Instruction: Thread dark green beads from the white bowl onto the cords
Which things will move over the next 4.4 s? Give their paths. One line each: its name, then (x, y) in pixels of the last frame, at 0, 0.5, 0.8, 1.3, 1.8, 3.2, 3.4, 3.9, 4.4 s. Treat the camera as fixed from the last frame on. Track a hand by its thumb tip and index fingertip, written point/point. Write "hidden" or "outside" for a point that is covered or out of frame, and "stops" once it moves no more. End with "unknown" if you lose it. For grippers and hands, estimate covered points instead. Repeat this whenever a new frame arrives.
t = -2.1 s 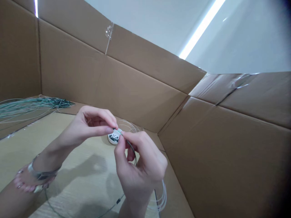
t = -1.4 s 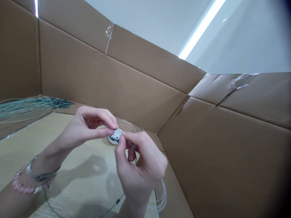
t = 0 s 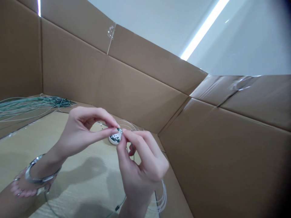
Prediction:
thin green cord: (108, 216) (108, 216) (110, 215) (111, 213) (85, 216) (82, 209) (81, 209) (89, 210) (103, 214)
dark green bead: (118, 129) (118, 129) (119, 130) (119, 127) (117, 141) hidden hidden hidden hidden
left hand: (115, 129)/(117, 127) (115, 129)/(118, 127) (114, 130)/(118, 130) (116, 126)/(120, 128) (113, 117)/(111, 122) (101, 132)/(99, 132) (105, 126)/(103, 126) (124, 125)/(121, 121) (125, 130)/(122, 124)
right hand: (126, 135)/(120, 135) (127, 134)/(121, 137) (127, 135)/(120, 135) (123, 129)/(120, 129) (120, 144)/(119, 147) (130, 122)/(127, 125) (130, 123)/(128, 125) (131, 130)/(129, 131) (123, 139)/(124, 139)

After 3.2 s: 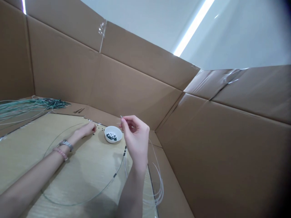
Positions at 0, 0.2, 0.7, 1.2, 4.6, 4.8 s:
thin green cord: (75, 205) (73, 205) (78, 204) (91, 206) (109, 203) (109, 205)
dark green bead: hidden hidden (112, 120) (113, 125) (117, 136) (113, 141)
left hand: (98, 132)/(96, 131) (102, 125)/(99, 126) (114, 121)/(111, 117) (115, 125)/(111, 120) (119, 139)/(115, 139) (113, 142)/(112, 141)
right hand: (123, 118)/(120, 122) (122, 119)/(121, 122) (122, 125)/(119, 126) (114, 135)/(113, 133) (120, 139)/(117, 142) (119, 145)/(116, 149)

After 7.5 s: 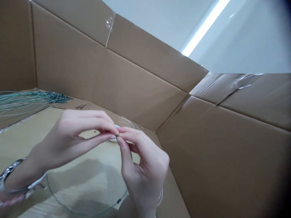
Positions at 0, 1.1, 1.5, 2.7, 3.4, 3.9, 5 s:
thin green cord: (89, 216) (84, 215) outside (91, 216) (89, 216) (83, 213) (73, 208)
dark green bead: (117, 136) (115, 129) (115, 129) (117, 132) (117, 131) (118, 132) (122, 130)
left hand: (110, 134)/(115, 137) (109, 130)/(115, 132) (113, 128)/(114, 132) (112, 129)/(114, 133) (112, 129)/(116, 132) (113, 129)/(116, 132) (107, 112)/(108, 116)
right hand: (122, 137)/(117, 141) (121, 133)/(116, 134) (116, 133)/(114, 135) (125, 133)/(120, 136) (124, 133)/(119, 137) (124, 133)/(122, 133) (122, 133)/(126, 116)

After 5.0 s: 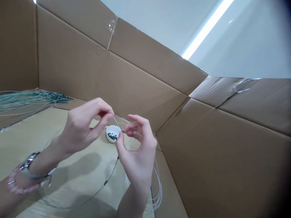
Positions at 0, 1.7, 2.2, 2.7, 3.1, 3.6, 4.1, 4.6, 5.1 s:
thin green cord: (75, 207) (77, 196) (77, 201) (80, 201) (82, 203) (81, 204) (80, 204) (78, 204) (81, 204)
dark green bead: hidden hidden (114, 117) (115, 126) (117, 127) (118, 129) (118, 128) (117, 127) (119, 129)
left hand: (108, 113)/(109, 117) (102, 127)/(99, 127) (116, 116)/(115, 115) (117, 126)/(117, 124) (117, 128)/(118, 124) (119, 128)/(120, 126) (119, 130)/(118, 128) (119, 127)/(117, 128) (116, 129)/(118, 131)
right hand: (122, 134)/(126, 118) (131, 119)/(129, 123) (124, 126)/(121, 128) (121, 132)/(119, 131) (120, 132)/(118, 133) stops

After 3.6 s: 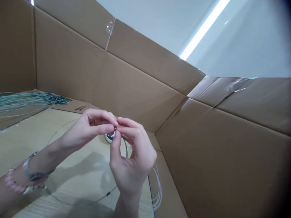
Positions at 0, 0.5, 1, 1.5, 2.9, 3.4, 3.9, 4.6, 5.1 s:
thin green cord: (77, 205) (76, 204) (74, 204) (77, 205) (75, 206) (70, 209) (69, 209) (70, 197) (75, 185)
left hand: (116, 128)/(117, 126) (116, 130)/(115, 127) (116, 126)/(114, 128) (114, 129)/(116, 131) (110, 126)/(109, 130) (109, 123)/(107, 128) (110, 125)/(110, 129) (108, 117)/(105, 122) (101, 131)/(96, 132)
right hand: (117, 132)/(115, 132) (119, 132)/(115, 136) (120, 131)/(116, 132) (119, 133)/(115, 134) (115, 131)/(112, 130) (112, 132)/(111, 131) (114, 130)/(112, 128) (110, 127)/(108, 127) (129, 114)/(125, 120)

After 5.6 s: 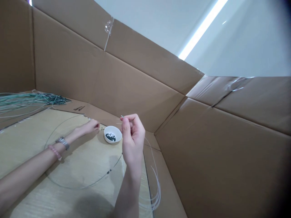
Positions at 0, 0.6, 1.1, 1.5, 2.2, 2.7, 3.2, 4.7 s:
thin green cord: (73, 188) (74, 187) (75, 199) (74, 199) (76, 196) (75, 194) (78, 193) (77, 191)
dark green bead: hidden (108, 122) (111, 128) (113, 132) (113, 133) (112, 135) (111, 136) (110, 139)
left hand: (106, 124)/(103, 124) (109, 121)/(110, 124) (114, 128)/(113, 127) (113, 132)/(117, 131) (111, 133)/(116, 133) (107, 133)/(112, 134) (107, 133)/(109, 137) (104, 135)/(108, 139)
right hand: (125, 117)/(121, 124) (117, 131)/(115, 133) (115, 135)/(112, 137) (119, 134)/(113, 136) (117, 135)/(112, 139) (118, 137)/(111, 140) (117, 136)/(112, 141) (113, 138)/(112, 144)

